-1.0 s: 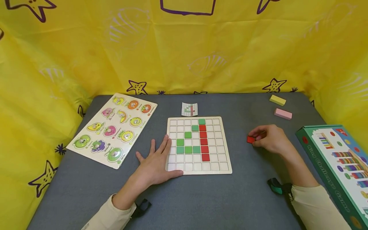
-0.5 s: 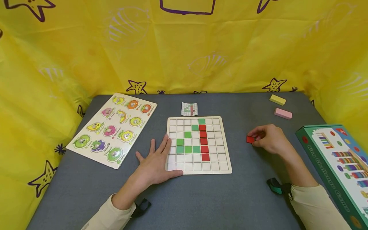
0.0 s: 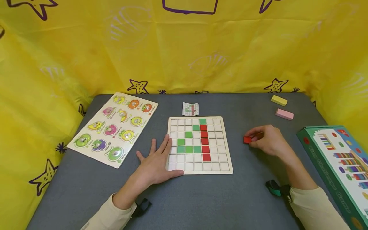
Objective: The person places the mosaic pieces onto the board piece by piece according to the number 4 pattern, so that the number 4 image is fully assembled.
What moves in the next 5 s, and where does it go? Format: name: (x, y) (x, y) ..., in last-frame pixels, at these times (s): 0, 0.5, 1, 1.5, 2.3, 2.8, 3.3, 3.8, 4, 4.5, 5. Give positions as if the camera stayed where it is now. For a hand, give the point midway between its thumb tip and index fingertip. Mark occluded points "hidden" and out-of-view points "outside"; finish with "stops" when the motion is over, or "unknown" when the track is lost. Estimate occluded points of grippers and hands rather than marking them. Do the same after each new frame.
red square mosaic tile: (247, 140) (239, 140) (230, 144) (221, 152) (212, 162) (207, 165) stops
right hand: (248, 142) (239, 142) (230, 146) (221, 154) (211, 164) (208, 167) (206, 168) (208, 166) (212, 161) (224, 147) (240, 136)

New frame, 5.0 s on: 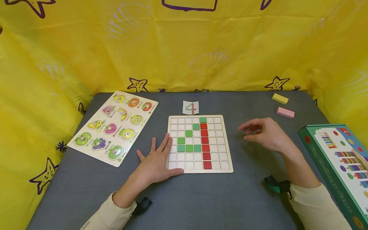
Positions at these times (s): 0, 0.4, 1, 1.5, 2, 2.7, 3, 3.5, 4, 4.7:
red square mosaic tile: (261, 134) (261, 134) (261, 134) (261, 134) (261, 134) (258, 134) (254, 134) (244, 135) (229, 140) (217, 147)
right hand: (241, 134) (248, 132) (257, 131) (258, 135) (259, 136) (257, 134) (253, 135) (244, 136) (227, 142) (215, 149)

